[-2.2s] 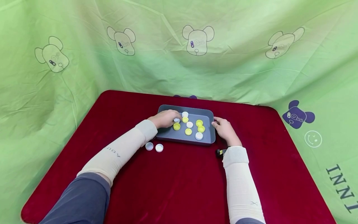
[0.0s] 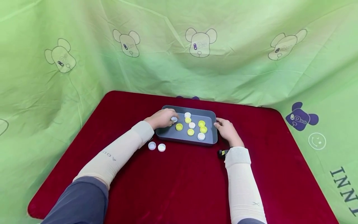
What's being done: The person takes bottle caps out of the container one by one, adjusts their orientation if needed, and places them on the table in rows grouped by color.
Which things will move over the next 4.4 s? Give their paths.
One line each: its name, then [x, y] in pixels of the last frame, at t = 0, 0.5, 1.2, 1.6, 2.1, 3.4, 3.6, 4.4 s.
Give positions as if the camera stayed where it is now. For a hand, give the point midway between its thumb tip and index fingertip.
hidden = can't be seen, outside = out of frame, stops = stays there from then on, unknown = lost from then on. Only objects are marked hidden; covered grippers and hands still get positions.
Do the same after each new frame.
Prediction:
white bottle cap: [174, 119] [171, 121] [171, 123] [170, 126] [169, 128] [170, 132] [171, 134] [171, 138]
left hand: [180, 121] [178, 122] [177, 125] [177, 128] [176, 130] [177, 136] [177, 137] [177, 141]

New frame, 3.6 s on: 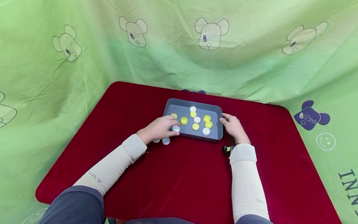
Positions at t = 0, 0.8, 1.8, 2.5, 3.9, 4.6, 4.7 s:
white bottle cap: [176, 129] [176, 133] [177, 138] [176, 141] stops
left hand: [182, 132] [182, 136] [183, 141] [181, 142] stops

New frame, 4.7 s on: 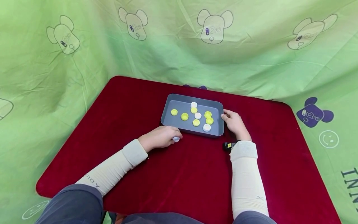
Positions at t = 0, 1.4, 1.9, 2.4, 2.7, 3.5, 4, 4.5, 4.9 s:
left hand: [181, 140] [184, 124] [186, 115] [192, 111] [194, 109] [197, 105] [198, 105] stops

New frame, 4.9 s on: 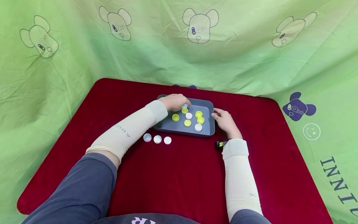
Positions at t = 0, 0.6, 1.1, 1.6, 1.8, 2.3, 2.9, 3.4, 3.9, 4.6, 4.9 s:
white bottle cap: [185, 106] [182, 106] [180, 107] [179, 107] [179, 108] [180, 108] [178, 108] [178, 111] [178, 113] [175, 115] [174, 117]
left hand: [190, 106] [187, 106] [184, 108] [184, 107] [184, 108] [184, 108] [183, 109] [183, 110] [183, 113] [181, 115] [181, 118]

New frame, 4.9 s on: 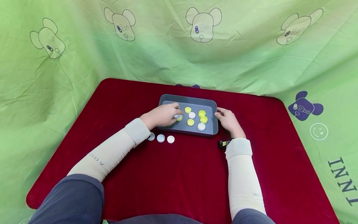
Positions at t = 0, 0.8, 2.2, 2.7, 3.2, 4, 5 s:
white bottle cap: [177, 116] [179, 126] [180, 136] [181, 140] stops
left hand: [184, 117] [185, 126] [186, 136] [188, 140] [187, 142] [185, 143] [184, 139]

